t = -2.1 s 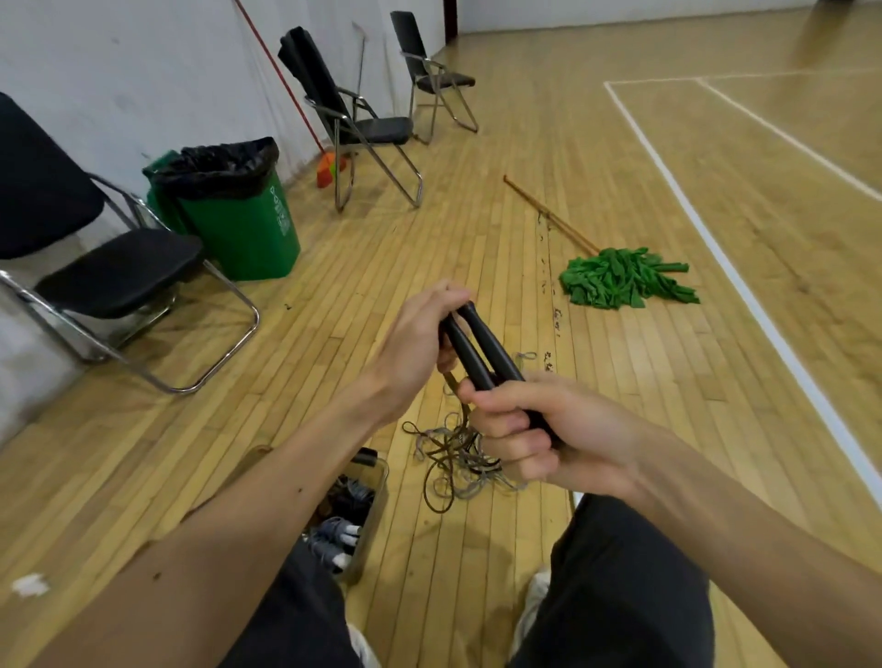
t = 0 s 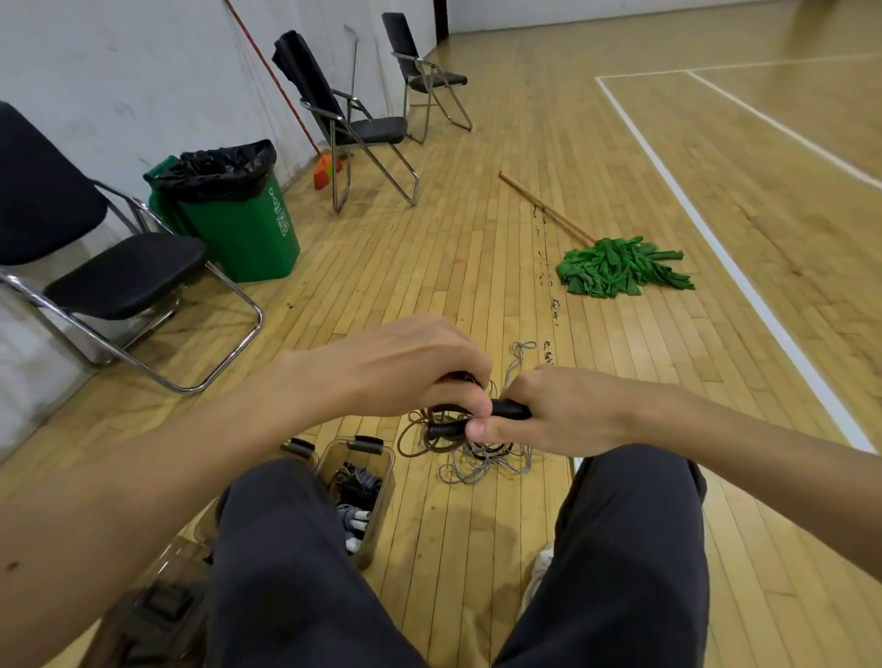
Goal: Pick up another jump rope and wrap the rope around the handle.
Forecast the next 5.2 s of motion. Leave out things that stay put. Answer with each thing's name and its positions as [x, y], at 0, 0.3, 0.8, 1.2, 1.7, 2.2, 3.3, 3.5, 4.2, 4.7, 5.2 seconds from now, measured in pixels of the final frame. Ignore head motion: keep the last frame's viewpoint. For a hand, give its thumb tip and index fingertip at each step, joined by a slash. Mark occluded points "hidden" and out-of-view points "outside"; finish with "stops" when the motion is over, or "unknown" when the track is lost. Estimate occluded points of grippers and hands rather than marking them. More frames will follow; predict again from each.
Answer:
black jump rope with black handles: [480, 416] [481, 419] [473, 396] [443, 425] [422, 464] [381, 488] [403, 428] [414, 409] [433, 450] [412, 499] [406, 488]
left hand: [495, 400]/[467, 403] [507, 391]/[486, 395] [457, 388]/[479, 401] [424, 444]/[445, 463] [409, 476]/[403, 480] [391, 463]/[387, 458] [404, 408]/[410, 422] [410, 420]/[418, 446] [419, 461]/[408, 472] [412, 476]/[401, 475] [416, 457]/[410, 459]
right hand: [464, 430]/[534, 436] [472, 429]/[530, 450] [467, 391]/[498, 433] [438, 420]/[468, 459] [413, 456]/[448, 490] [379, 475]/[416, 503] [393, 449]/[404, 461] [405, 429]/[413, 444] [441, 470]/[450, 471] [423, 522]/[433, 519] [414, 513]/[431, 505]

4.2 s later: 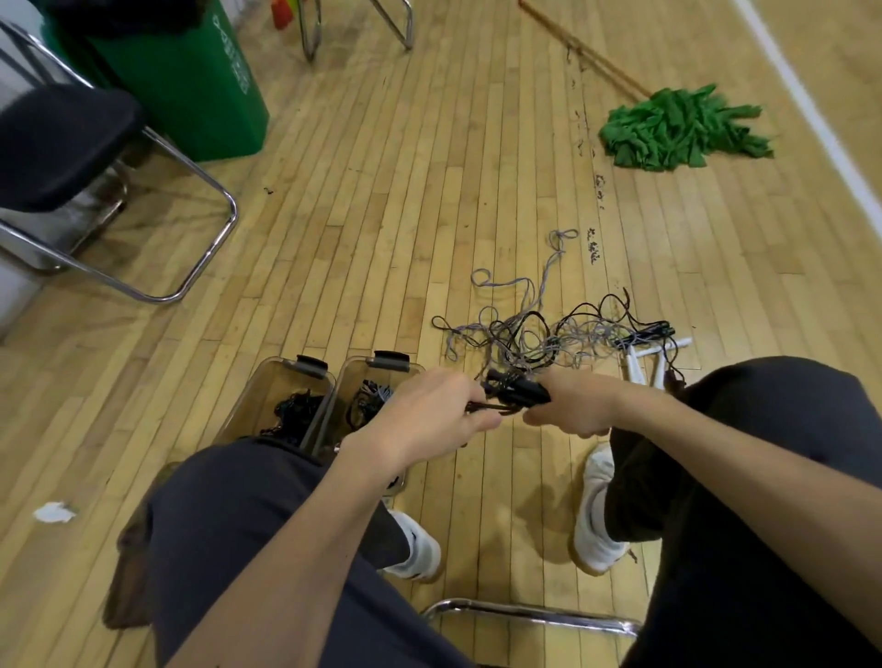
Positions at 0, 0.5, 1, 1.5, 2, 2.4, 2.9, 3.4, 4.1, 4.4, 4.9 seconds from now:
black jump rope with black handles: [514, 390] [495, 461] [501, 458] [505, 378] [527, 301] [526, 308] [525, 338] [514, 424] [508, 375] [509, 369] [517, 320]
left hand: [503, 410]/[484, 423] [500, 436]/[478, 429] [513, 414]/[499, 414] [552, 367]/[501, 369] [514, 330]/[533, 356] [518, 348]/[518, 378] [508, 366]/[493, 360] [535, 381]/[505, 379] [501, 363]/[510, 378] [496, 372]/[515, 369] [513, 333]/[513, 381]
right hand: [522, 412]/[534, 414] [510, 487]/[524, 484] [515, 493]/[544, 486] [506, 424]/[538, 429] [523, 357]/[540, 356] [523, 340]/[532, 347] [528, 360]/[542, 366] [532, 449]/[546, 448] [529, 423]/[520, 435] [529, 421]/[514, 425] [520, 351]/[526, 364]

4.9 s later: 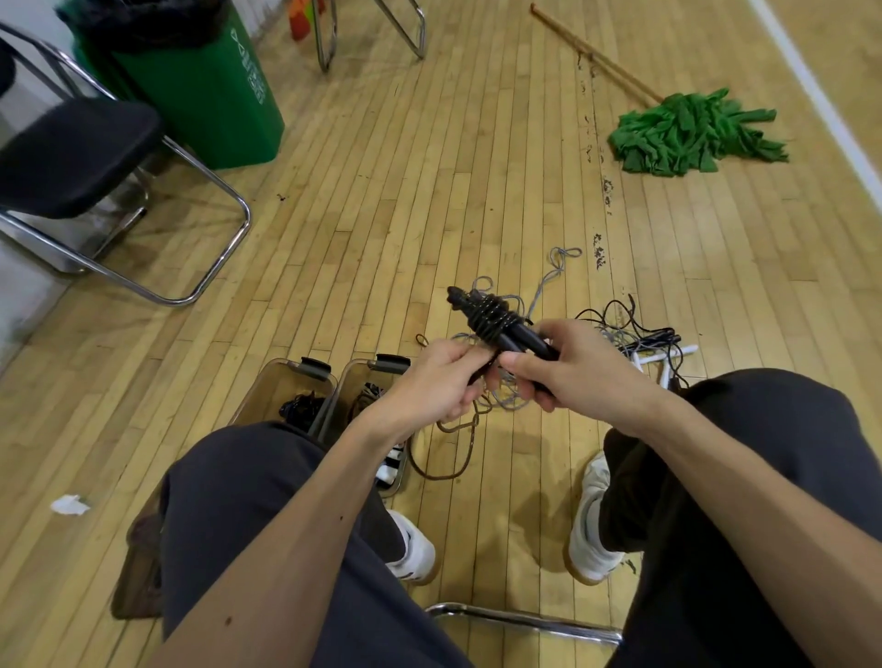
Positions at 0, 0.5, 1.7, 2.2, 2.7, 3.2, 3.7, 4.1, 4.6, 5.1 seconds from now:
black jump rope with black handles: [499, 325] [515, 324] [495, 427] [502, 326] [511, 335] [519, 367] [491, 461] [486, 475] [498, 366] [524, 347]
left hand: [496, 338]/[494, 385] [497, 375]/[497, 390] [508, 371]/[494, 378] [500, 343]/[508, 383] [504, 394]/[502, 409] [505, 387]/[505, 391] [514, 408]/[483, 394] [527, 409]/[489, 400] [482, 382]/[484, 400] [511, 379]/[496, 420]
right hand: [501, 355]/[508, 368] [520, 342]/[530, 337] [526, 445]/[557, 451] [517, 352]/[530, 370] [517, 355]/[531, 354] [527, 388]/[546, 380] [512, 481]/[527, 483] [513, 498]/[538, 498] [519, 415]/[520, 419] [524, 383]/[531, 392]

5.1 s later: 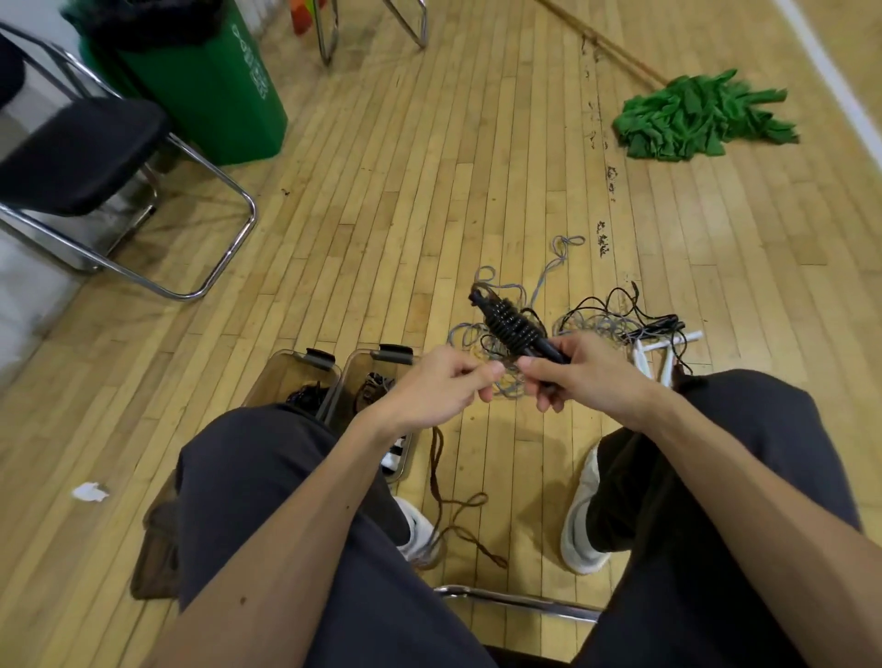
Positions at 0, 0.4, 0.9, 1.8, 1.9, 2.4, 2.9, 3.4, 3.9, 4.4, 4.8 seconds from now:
black jump rope with black handles: [515, 331] [498, 341] [488, 358] [443, 387] [443, 368] [469, 325] [499, 308] [493, 348] [481, 426] [469, 423] [485, 336]
left hand: [502, 362]/[488, 403] [486, 392]/[484, 398] [478, 374]/[472, 372] [445, 392]/[458, 386] [446, 378]/[456, 385] [459, 346]/[466, 385] [458, 360]/[458, 378] [474, 371]/[469, 365] [499, 395]/[487, 382] [505, 388]/[494, 367] [476, 348]/[480, 365]
right hand: [515, 366]/[522, 374] [502, 364]/[514, 372] [500, 384]/[513, 389] [461, 431]/[493, 441] [460, 418]/[488, 427] [475, 363]/[487, 369] [502, 344]/[501, 347] [503, 377]/[507, 385] [506, 447]/[506, 446] [487, 460]/[508, 457] [495, 381]/[514, 384]

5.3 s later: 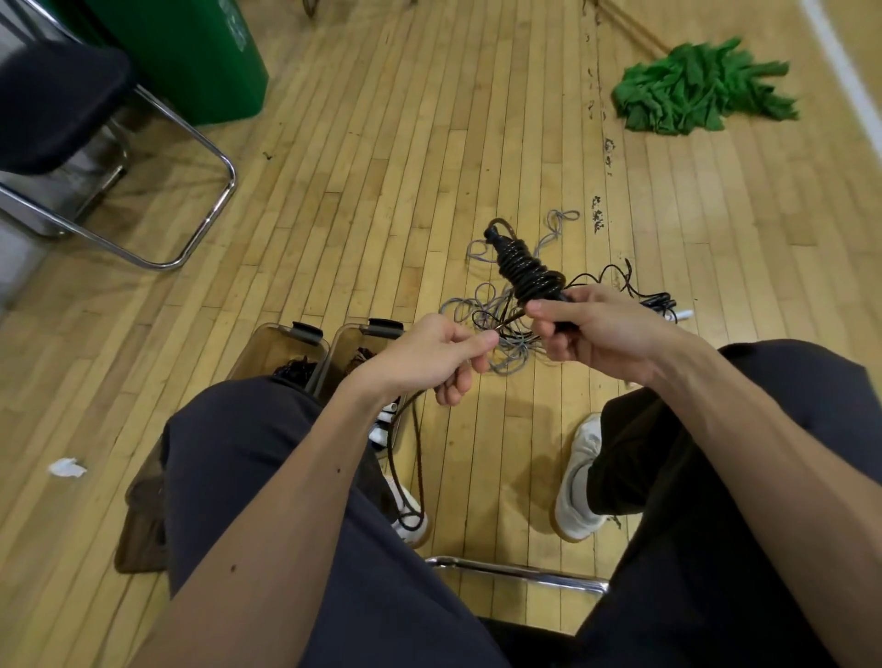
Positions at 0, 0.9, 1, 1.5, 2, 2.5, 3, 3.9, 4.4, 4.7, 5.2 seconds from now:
black jump rope with black handles: [528, 274] [509, 376] [503, 393] [500, 454] [520, 337] [550, 293] [548, 328] [497, 432] [507, 336] [519, 329] [524, 376]
left hand: [496, 332]/[482, 371] [491, 336]/[472, 330] [501, 350]/[482, 339] [541, 393]/[510, 382] [492, 347]/[498, 354] [503, 347]/[512, 366] [512, 365]/[507, 376] [537, 372]/[512, 365] [493, 354]/[506, 357] [498, 379]/[504, 365] [503, 375]/[498, 384]
right hand: [524, 314]/[532, 315] [520, 408]/[528, 411] [522, 427]/[529, 430] [533, 486]/[555, 477] [527, 389]/[547, 398] [546, 333]/[560, 339] [554, 362]/[565, 366] [536, 477]/[533, 485] [515, 379]/[520, 389] [522, 370]/[528, 370] [531, 407]/[532, 409]

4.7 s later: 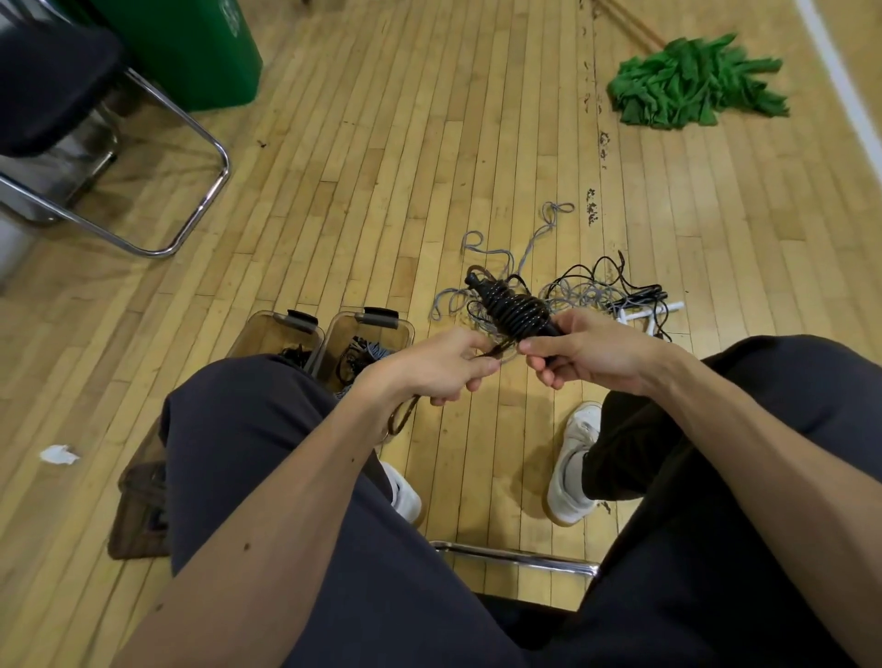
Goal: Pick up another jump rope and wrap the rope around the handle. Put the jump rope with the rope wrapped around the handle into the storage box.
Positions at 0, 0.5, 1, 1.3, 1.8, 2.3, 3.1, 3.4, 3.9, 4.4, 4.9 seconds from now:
black jump rope with black handles: [514, 311] [519, 357] [490, 442] [484, 392] [336, 312] [204, 344] [249, 391] [264, 382] [264, 382] hidden hidden
gray jump rope with white handles: [622, 317] [622, 317] [622, 317] [622, 317] [622, 317] [622, 317] [622, 317] [622, 317] [622, 317] [622, 327] [606, 343]
left hand: [493, 361]/[499, 348] [498, 356]/[493, 365] [509, 393]/[496, 385] [500, 341]/[495, 345] [303, 298]/[349, 313] [207, 328]/[209, 350] [256, 394]/[237, 404] [275, 326]/[272, 328] [520, 315]/[514, 320] [613, 325]/[618, 324] [616, 340]/[609, 346]
right hand: [517, 351]/[523, 351] [524, 389]/[526, 391] [528, 466]/[558, 463] [509, 427]/[531, 429] [340, 344]/[350, 354] [212, 367]/[227, 361] [259, 403]/[262, 402] [286, 342]/[286, 347] [558, 347]/[565, 349] [621, 337]/[630, 338] [601, 356]/[600, 356]

